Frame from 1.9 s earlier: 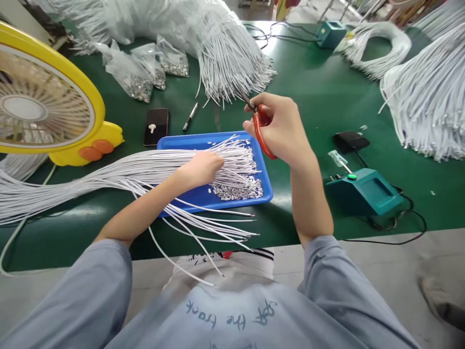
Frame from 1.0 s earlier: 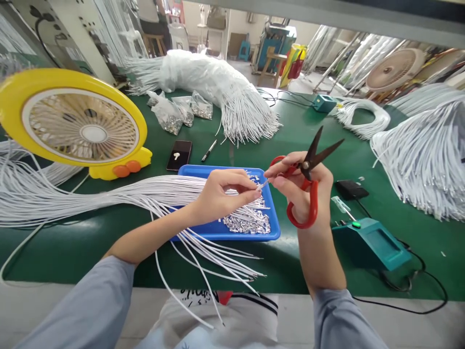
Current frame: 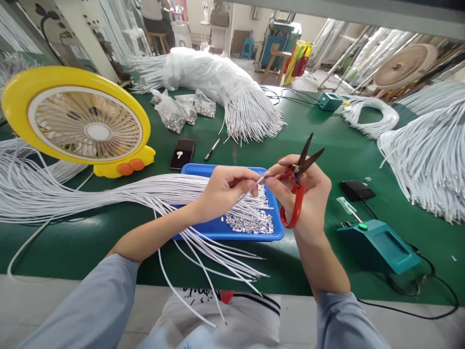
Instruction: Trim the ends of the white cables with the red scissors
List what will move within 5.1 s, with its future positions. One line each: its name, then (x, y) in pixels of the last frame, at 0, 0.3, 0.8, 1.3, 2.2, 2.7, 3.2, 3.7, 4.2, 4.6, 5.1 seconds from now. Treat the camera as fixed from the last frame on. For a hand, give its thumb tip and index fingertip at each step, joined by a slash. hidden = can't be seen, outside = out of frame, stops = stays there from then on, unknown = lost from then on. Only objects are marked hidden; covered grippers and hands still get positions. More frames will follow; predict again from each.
red-handled scissors: (297, 179) (298, 181) (297, 191) (287, 190) (272, 183) (271, 183) (302, 177) (269, 183) (268, 185) (312, 177) (287, 185)
white cable: (243, 194) (246, 194) (245, 192) (243, 190) (235, 178) (236, 178) (243, 185) (237, 178) (237, 179) (239, 176) (244, 187)
left hand: (264, 180)/(265, 188) (264, 187)/(268, 191) (269, 192)/(262, 188) (266, 187)/(256, 190) (253, 170)/(261, 172) (255, 172)/(259, 176) (260, 174)/(260, 181) (256, 174)/(260, 177) (254, 177)/(264, 178) (254, 170)/(257, 170) (265, 185)/(261, 183)
right hand: (262, 180)/(279, 164) (262, 183)/(279, 165) (262, 187)/(277, 170) (257, 184)/(272, 169) (261, 182)/(259, 169) (261, 183)/(258, 170) (272, 173)/(280, 160) (259, 184)/(257, 170) (259, 186)/(253, 171) (278, 169)/(285, 157) (262, 179)/(271, 168)

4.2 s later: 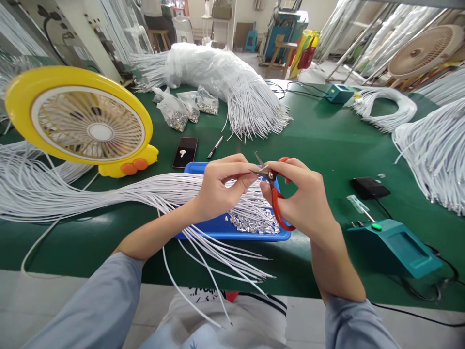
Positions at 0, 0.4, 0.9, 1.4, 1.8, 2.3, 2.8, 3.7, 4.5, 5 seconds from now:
red-handled scissors: (275, 184) (323, 176) (295, 185) (288, 188) (302, 174) (298, 176) (302, 177) (285, 209) (361, 163) (371, 183)
white cable: (241, 179) (243, 176) (249, 187) (244, 182) (249, 188) (248, 190) (248, 188) (249, 304) hidden hidden
left hand: (259, 177)/(270, 178) (259, 169)/(263, 169) (271, 185)/(267, 182) (269, 177)/(253, 178) (270, 177)/(264, 188) (275, 183)/(265, 194) (268, 183)/(265, 185) (282, 320)/(287, 313) (233, 202)/(234, 208) (240, 204)/(240, 208)
right hand: (264, 185)/(258, 170) (286, 168)/(293, 155) (267, 179)/(277, 167) (264, 180)/(274, 169) (270, 171)/(282, 156) (262, 182)/(277, 161) (265, 184)/(278, 162) (272, 202)/(276, 196) (323, 153)/(327, 146) (342, 168)/(349, 160)

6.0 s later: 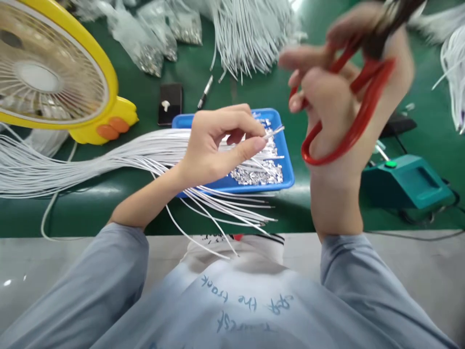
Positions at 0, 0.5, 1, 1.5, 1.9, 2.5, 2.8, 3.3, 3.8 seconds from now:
red-handled scissors: (360, 73) (331, 95) (318, 106) (309, 108) (306, 111) (270, 128) (270, 129) (318, 109) (308, 107)
white cable: (254, 143) (233, 133) (233, 135) (236, 134) (229, 123) (222, 122) (223, 123) (216, 106) (235, 136)
left hand: (278, 145)/(263, 148) (271, 127)/(257, 125) (275, 127)/(248, 128) (266, 120)/(266, 130) (255, 108)/(255, 114) (249, 110)/(258, 106) (249, 111)/(258, 108) (241, 80)/(241, 90) (270, 115)/(261, 140)
right hand: (311, 72)/(332, 39) (268, 110)/(289, 81) (259, 117)/(283, 88) (257, 112)/(282, 82) (271, 110)/(280, 85) (256, 129)/(250, 108) (257, 130)/(248, 110) (279, 105)/(284, 94) (258, 125)/(278, 90)

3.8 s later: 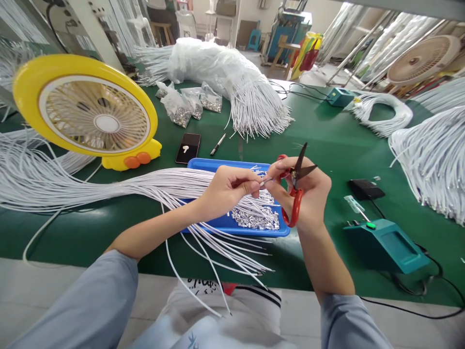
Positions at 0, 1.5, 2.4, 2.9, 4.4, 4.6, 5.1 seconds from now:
red-handled scissors: (294, 182) (299, 188) (291, 193) (344, 160) (346, 164) (342, 159) (299, 160)
white cable: (246, 190) (244, 189) (242, 272) hidden hidden hidden hidden
white cable: hidden hidden hidden hidden (246, 209) (246, 189) (239, 168)
left hand: (271, 182)/(263, 195) (261, 179)/(259, 183) (269, 294)/(259, 298) (226, 192)/(230, 195) (258, 217)/(255, 226) (261, 197)/(260, 203) (254, 166)/(256, 167)
right hand: (262, 185)/(276, 169) (264, 184)/(281, 169) (278, 184)/(284, 177) (309, 150)/(323, 141) (311, 151)/(322, 142) (307, 149)/(317, 141) (273, 155)/(283, 145)

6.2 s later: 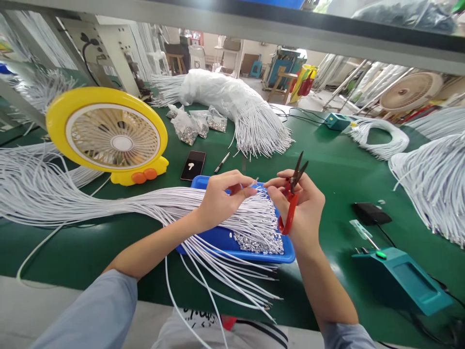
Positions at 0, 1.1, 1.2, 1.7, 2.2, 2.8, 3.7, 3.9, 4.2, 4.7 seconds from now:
red-handled scissors: (292, 194) (268, 194) (265, 194) (263, 196) (263, 196) (287, 191) (278, 201) (282, 203) (286, 192) (285, 200)
left hand: (259, 189)/(255, 189) (254, 178)/(254, 184) (254, 179)/(255, 185) (257, 183)/(258, 188) (257, 187)/(259, 193) (256, 185)/(256, 186) (261, 193)/(253, 194) (260, 188)/(253, 190) (263, 187)/(255, 199) (257, 188)/(253, 190)
right hand: (266, 188)/(275, 177) (257, 191)/(257, 178) (254, 192)/(253, 179) (253, 195)/(251, 182) (252, 197)/(249, 182) (264, 185)/(269, 172) (261, 193)/(263, 183) (263, 191)/(268, 181) (262, 187)/(270, 175) (261, 193)/(269, 179)

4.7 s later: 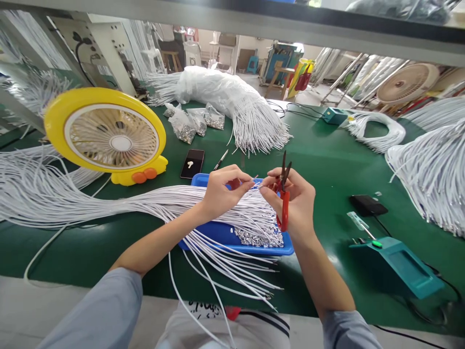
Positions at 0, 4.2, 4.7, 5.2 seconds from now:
white cable: hidden (204, 215) (224, 238) (268, 226)
left hand: (257, 183)/(252, 185) (209, 217)/(207, 221) (236, 245)/(232, 239) (284, 239)/(282, 237)

